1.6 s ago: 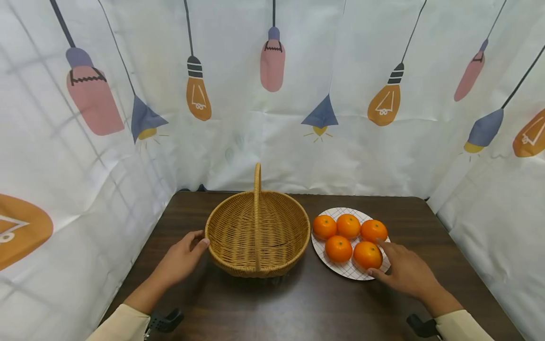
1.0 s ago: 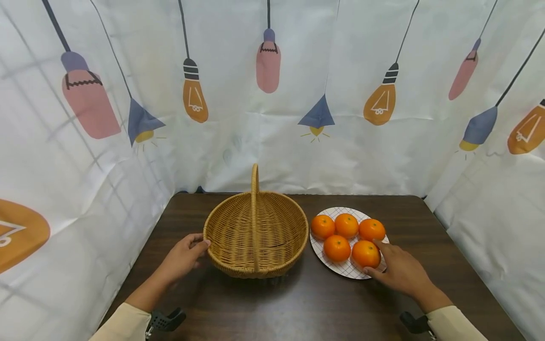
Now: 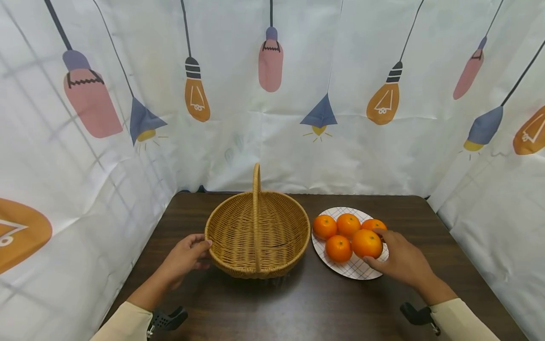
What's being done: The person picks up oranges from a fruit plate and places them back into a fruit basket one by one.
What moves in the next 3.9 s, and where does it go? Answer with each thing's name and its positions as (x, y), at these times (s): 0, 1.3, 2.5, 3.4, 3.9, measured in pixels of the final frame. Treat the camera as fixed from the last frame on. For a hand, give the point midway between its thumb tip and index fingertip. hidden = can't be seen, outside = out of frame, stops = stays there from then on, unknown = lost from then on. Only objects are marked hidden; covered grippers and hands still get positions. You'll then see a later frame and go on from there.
orange: (366, 244) (339, 226) (313, 220) (293, 225) (289, 236)
right hand: (363, 247) (335, 227) (307, 220) (287, 224) (285, 228)

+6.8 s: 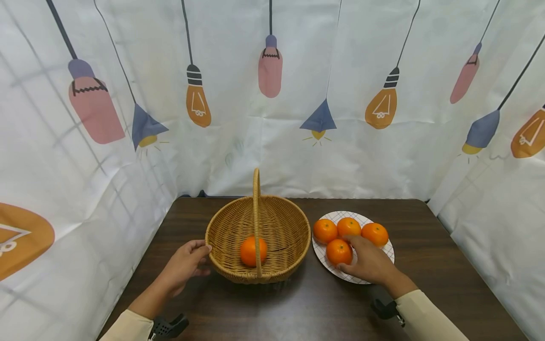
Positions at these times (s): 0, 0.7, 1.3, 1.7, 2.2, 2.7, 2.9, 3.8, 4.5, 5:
orange: (339, 253) (339, 252) (339, 241) (335, 234) (325, 227) (320, 223) (315, 222) (298, 227) (274, 246) (274, 246)
right hand: (335, 255) (334, 255) (333, 244) (330, 236) (320, 229) (314, 225) (310, 223) (293, 227) (294, 232) (309, 233)

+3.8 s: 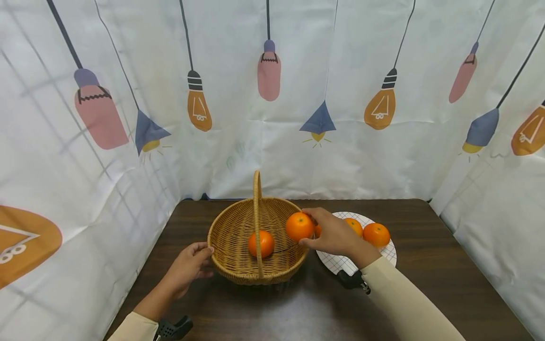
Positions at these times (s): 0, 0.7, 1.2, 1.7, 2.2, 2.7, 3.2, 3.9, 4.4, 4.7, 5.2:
orange: (299, 227) (275, 247) stops
right hand: (294, 228) (295, 232) (310, 234) (328, 236) (345, 236) (357, 236) (364, 235) (370, 236) stops

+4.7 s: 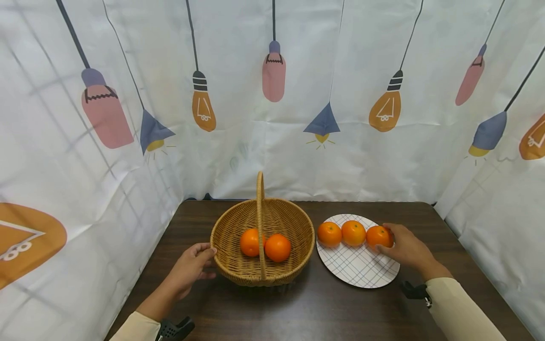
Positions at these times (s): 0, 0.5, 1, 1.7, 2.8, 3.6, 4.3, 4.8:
orange: (379, 239) (379, 239) (383, 237) (379, 232) (362, 225) (348, 223) (336, 220) (328, 218)
right hand: (374, 240) (374, 240) (379, 238) (374, 232) (359, 226) (344, 223) (331, 220) (323, 219)

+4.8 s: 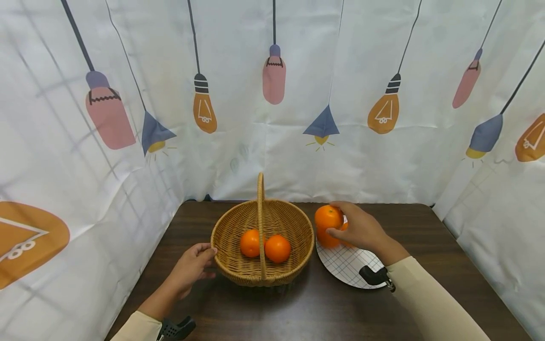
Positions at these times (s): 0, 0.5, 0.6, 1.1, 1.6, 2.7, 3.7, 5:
orange: (328, 219) (320, 218) (319, 218) (310, 219) (303, 220) (265, 261) stops
right hand: (323, 219) (314, 219) (312, 218) (303, 218) (295, 219) (316, 225) (340, 233) (347, 233)

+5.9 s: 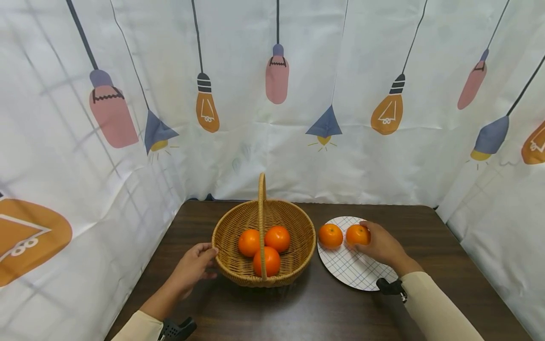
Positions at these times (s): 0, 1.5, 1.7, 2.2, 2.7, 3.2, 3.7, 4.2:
orange: (358, 237) (337, 225) (334, 225) (324, 224) (314, 226) (306, 229) (301, 233) (288, 250)
right hand: (351, 237) (332, 226) (329, 225) (317, 225) (307, 226) (298, 230) (294, 234) (295, 234)

